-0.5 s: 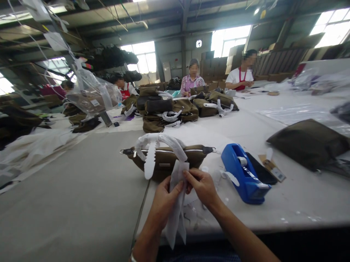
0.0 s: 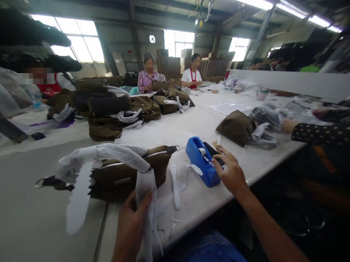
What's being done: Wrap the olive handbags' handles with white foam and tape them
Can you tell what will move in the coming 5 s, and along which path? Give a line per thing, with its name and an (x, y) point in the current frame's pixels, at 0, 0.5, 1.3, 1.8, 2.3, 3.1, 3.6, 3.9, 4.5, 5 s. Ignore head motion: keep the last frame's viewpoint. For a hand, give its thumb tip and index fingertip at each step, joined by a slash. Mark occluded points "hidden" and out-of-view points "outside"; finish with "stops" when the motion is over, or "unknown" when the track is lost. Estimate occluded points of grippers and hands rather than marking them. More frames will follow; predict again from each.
white foam sheet: (147, 207) (148, 207) (148, 208) (148, 210) (147, 211) (145, 217) (146, 221) (149, 220) (152, 214) (152, 203)
piece of clear tape: hidden (211, 158) (220, 173) (226, 183) (228, 189) (148, 182) (154, 184) (154, 182) hidden hidden
left hand: (151, 194)/(149, 192) (151, 192)/(149, 189) (151, 193)/(148, 190) (151, 192)/(147, 189) (152, 192)/(148, 188) (151, 196)/(150, 193) (151, 201)/(153, 193) (153, 202)/(154, 200) (153, 193)/(154, 190) (159, 188)/(156, 192)

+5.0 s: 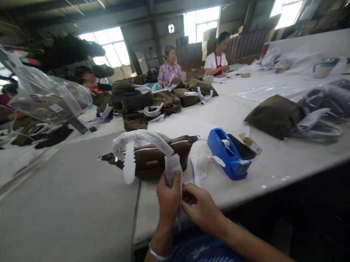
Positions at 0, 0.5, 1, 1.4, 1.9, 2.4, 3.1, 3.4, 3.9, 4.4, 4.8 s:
white foam sheet: (174, 182) (173, 185) (171, 184) (169, 181) (172, 183) (167, 194) (165, 195) (171, 190) (190, 176) (193, 179) (196, 182)
brown barcode hang tag: (254, 146) (254, 146) (254, 146) (254, 146) (254, 146) (254, 146) (254, 146) (254, 146) (254, 146) (242, 135) (250, 143)
piece of clear tape: hidden hidden (234, 152) (240, 148) (246, 167) (197, 198) (177, 190) hidden hidden hidden hidden
left hand: (180, 170)/(177, 174) (176, 194)/(174, 185) (176, 193)/(172, 188) (173, 193)/(169, 190) (174, 193)/(170, 189) (177, 196)/(174, 190) (175, 197)/(172, 189) (175, 197)/(164, 184) (180, 189)/(173, 182) unknown
right hand: (182, 203)/(179, 200) (177, 194)/(180, 197) (237, 152)/(236, 155) (249, 152)/(247, 153) (246, 166)/(245, 169) (200, 195)/(202, 198) (177, 188)/(186, 193) (190, 186)/(185, 177) (229, 160)/(222, 157) (238, 135)/(238, 134) (259, 121)/(258, 122)

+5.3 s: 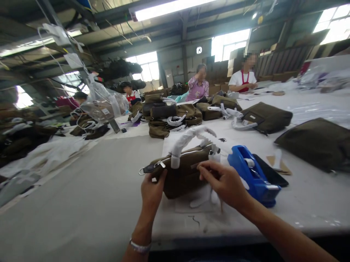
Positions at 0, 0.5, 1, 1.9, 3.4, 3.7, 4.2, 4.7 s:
brown barcode hang tag: (196, 166) (189, 162) (180, 159) (190, 176) (185, 174) stops
left hand: (164, 168)/(158, 169) (151, 172)/(154, 166) (167, 164)/(176, 163) (138, 177)/(135, 176) (176, 171)/(178, 168) (175, 174)/(178, 171) (174, 176)/(178, 174) (169, 177)/(170, 173)
right hand: (200, 168)/(198, 169) (187, 161)/(184, 163) (176, 163)/(171, 166) (189, 171)/(182, 167) (180, 165)/(182, 164) (180, 167)/(183, 163) (181, 169)/(178, 171) (184, 168)/(182, 166)

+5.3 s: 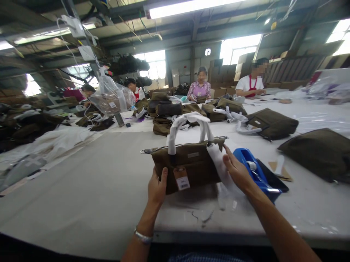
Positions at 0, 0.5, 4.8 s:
olive handbag: (189, 166) (192, 174) (258, 129)
brown barcode hang tag: (182, 179) (176, 159) (238, 123)
left hand: (165, 167)/(163, 163) (175, 162)/(175, 151) (175, 121)/(178, 125)
right hand: (222, 154)/(222, 146) (211, 161)/(205, 155) (196, 66)/(194, 72)

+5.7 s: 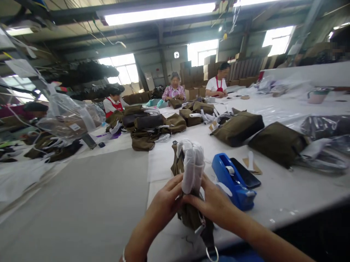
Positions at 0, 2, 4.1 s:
olive handbag: (190, 204) (182, 192) (180, 183)
left hand: (186, 197)/(192, 179) (149, 193)/(152, 194) (141, 257)/(128, 231)
right hand: (187, 194)/(184, 174) (199, 173)/(190, 167) (197, 173)/(182, 170)

